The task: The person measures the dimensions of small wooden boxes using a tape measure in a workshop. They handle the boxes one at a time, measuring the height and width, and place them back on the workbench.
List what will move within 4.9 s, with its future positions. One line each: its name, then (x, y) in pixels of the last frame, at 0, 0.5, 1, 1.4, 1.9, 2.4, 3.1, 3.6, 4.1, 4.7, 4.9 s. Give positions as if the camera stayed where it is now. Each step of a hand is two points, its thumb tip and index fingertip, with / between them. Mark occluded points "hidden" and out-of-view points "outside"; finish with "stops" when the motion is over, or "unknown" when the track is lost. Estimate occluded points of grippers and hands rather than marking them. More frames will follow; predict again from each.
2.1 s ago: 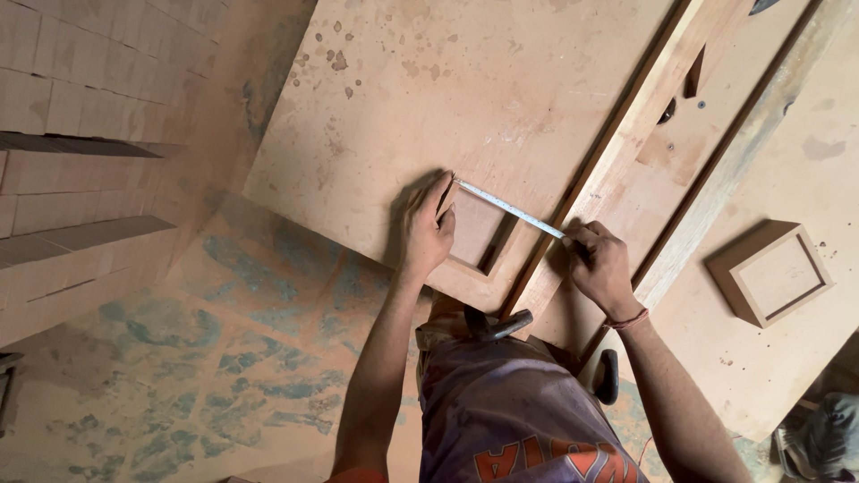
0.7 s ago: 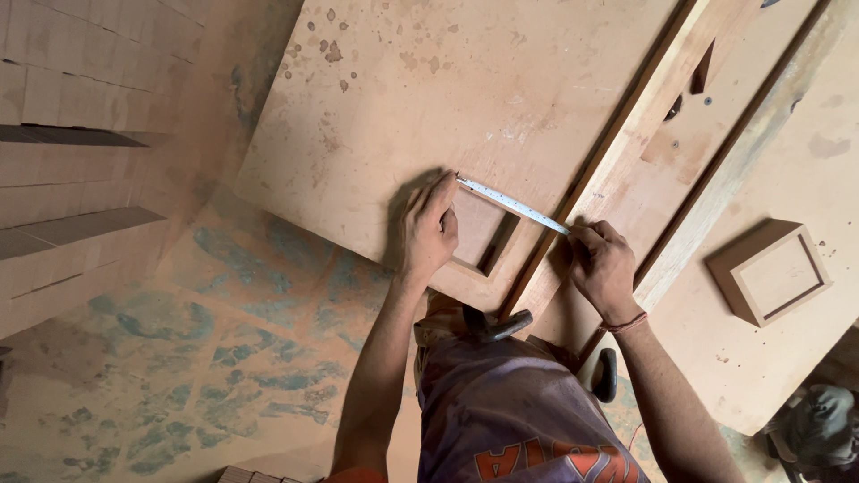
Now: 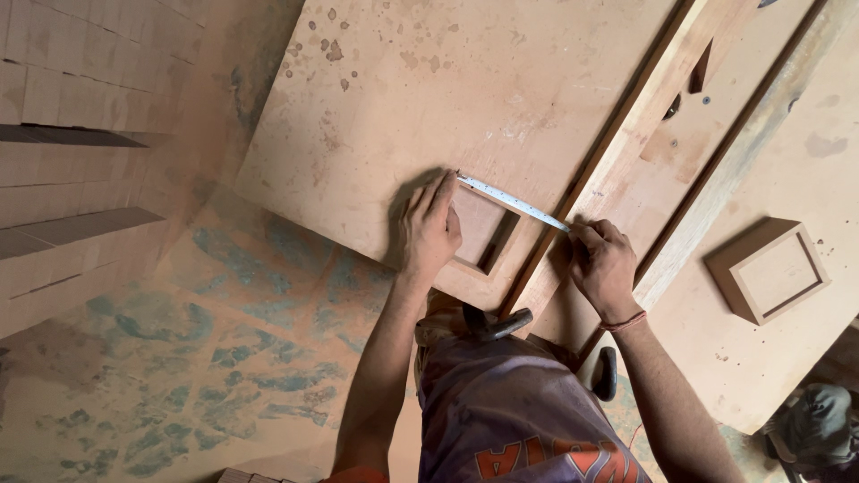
tape measure: (518, 205) (518, 207) (517, 208) (512, 207) (497, 190) stops
left hand: (447, 206)/(449, 172) (446, 207)/(448, 171) (446, 209)/(449, 173) (450, 179)/(441, 156) (450, 162)/(440, 145) (448, 167)/(440, 150) stops
right hand: (581, 244)/(572, 230) (580, 248)/(572, 228) (577, 244)/(572, 224) (564, 237)/(557, 228) (554, 230)/(549, 216) (553, 224)/(550, 210) (558, 226)/(553, 211) (558, 230)/(553, 212) (562, 237)/(551, 214) stops

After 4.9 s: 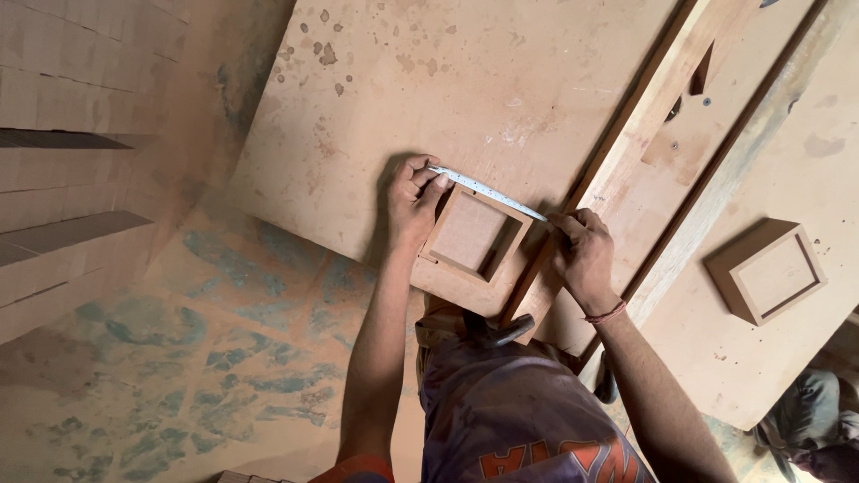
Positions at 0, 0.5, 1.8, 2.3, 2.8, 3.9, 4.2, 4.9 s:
tape measure: (495, 195) (494, 194) (487, 186) (478, 188) (481, 197) stops
right hand: (562, 238)/(551, 216) (563, 240)/(551, 215) (540, 223)/(542, 214) (541, 230)/(545, 224) (551, 242)/(552, 231) (545, 240)/(551, 233) stops

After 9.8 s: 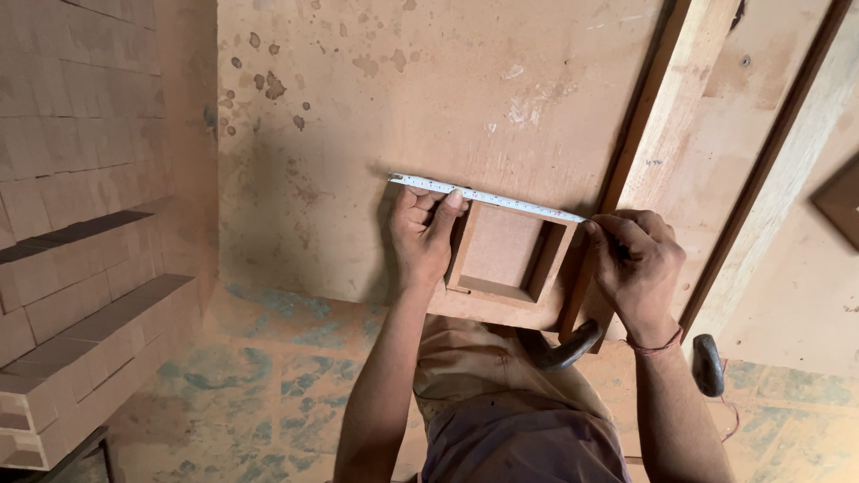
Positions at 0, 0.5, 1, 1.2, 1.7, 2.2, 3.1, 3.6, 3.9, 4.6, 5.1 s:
tape measure: (494, 199) (496, 200) (496, 199) (496, 199) (498, 198) (510, 183) (804, 323) (774, 317) (812, 302) (823, 288) (823, 288)
small square wooden box: (509, 254) (509, 254) (509, 254) (509, 254) (509, 254) (509, 254) (509, 254) (506, 247) (539, 280) (721, 308) (706, 384)
left hand: (457, 196)/(448, 186) (456, 197)/(447, 187) (457, 195)/(448, 185) (456, 194)/(449, 185) (458, 192)/(449, 182) (452, 180)/(451, 174) (440, 231)/(430, 205) (468, 226)/(443, 208) (480, 232)/(477, 213) (627, 252)/(629, 228) (620, 338)/(611, 306)
right hand: (590, 225)/(598, 217) (590, 226)/(598, 217) (590, 224)/(599, 217) (590, 224)/(599, 217) (591, 223)/(599, 214) (595, 219)/(601, 214) outside/(848, 287) (822, 285)/(776, 278) (856, 263)/(837, 250) outside/(772, 256) (725, 373)/(717, 295)

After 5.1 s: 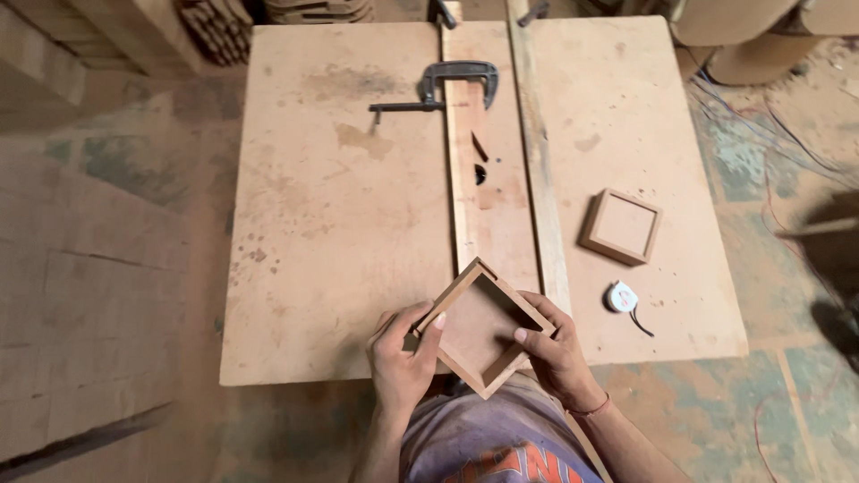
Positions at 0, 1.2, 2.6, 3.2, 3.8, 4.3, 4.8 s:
small square wooden box: (482, 327) (505, 328) (487, 295) (515, 321) (517, 323) (621, 217) (638, 143)
left hand: (436, 319)/(426, 303) (456, 348)/(453, 300) (437, 347)/(411, 307) (450, 343)/(443, 319) (466, 324)/(460, 309) (441, 323)/(444, 314) (446, 322)/(454, 324)
right hand: (520, 336)/(508, 299) (541, 329)/(526, 311) (538, 317)/(527, 254) (566, 353)/(562, 283) (561, 342)/(566, 302) (676, 229)/(670, 238) (670, 124)/(668, 129)

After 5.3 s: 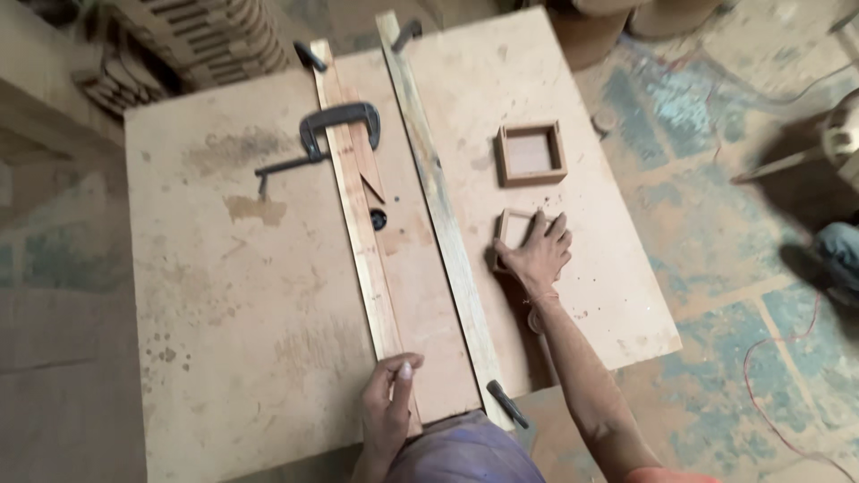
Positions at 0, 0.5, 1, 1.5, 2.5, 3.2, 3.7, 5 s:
small square wooden box: (523, 240) (499, 332) (474, 368) (435, 301) (435, 306) (433, 264) (433, 247) (425, 225)
left hand: (404, 366)/(413, 360) (389, 406)/(395, 391) (427, 436)/(418, 402) (388, 351)/(385, 337) (412, 300)/(360, 279) (406, 257)/(358, 245) (402, 240)/(361, 239) (396, 221)/(364, 234)
right hand: (489, 235)/(544, 196) (546, 325)/(483, 301) (530, 353)/(455, 317) (410, 313)/(443, 262) (443, 296)/(467, 259) (441, 254)/(463, 221) (436, 237)/(455, 204) (424, 215)/(446, 184)

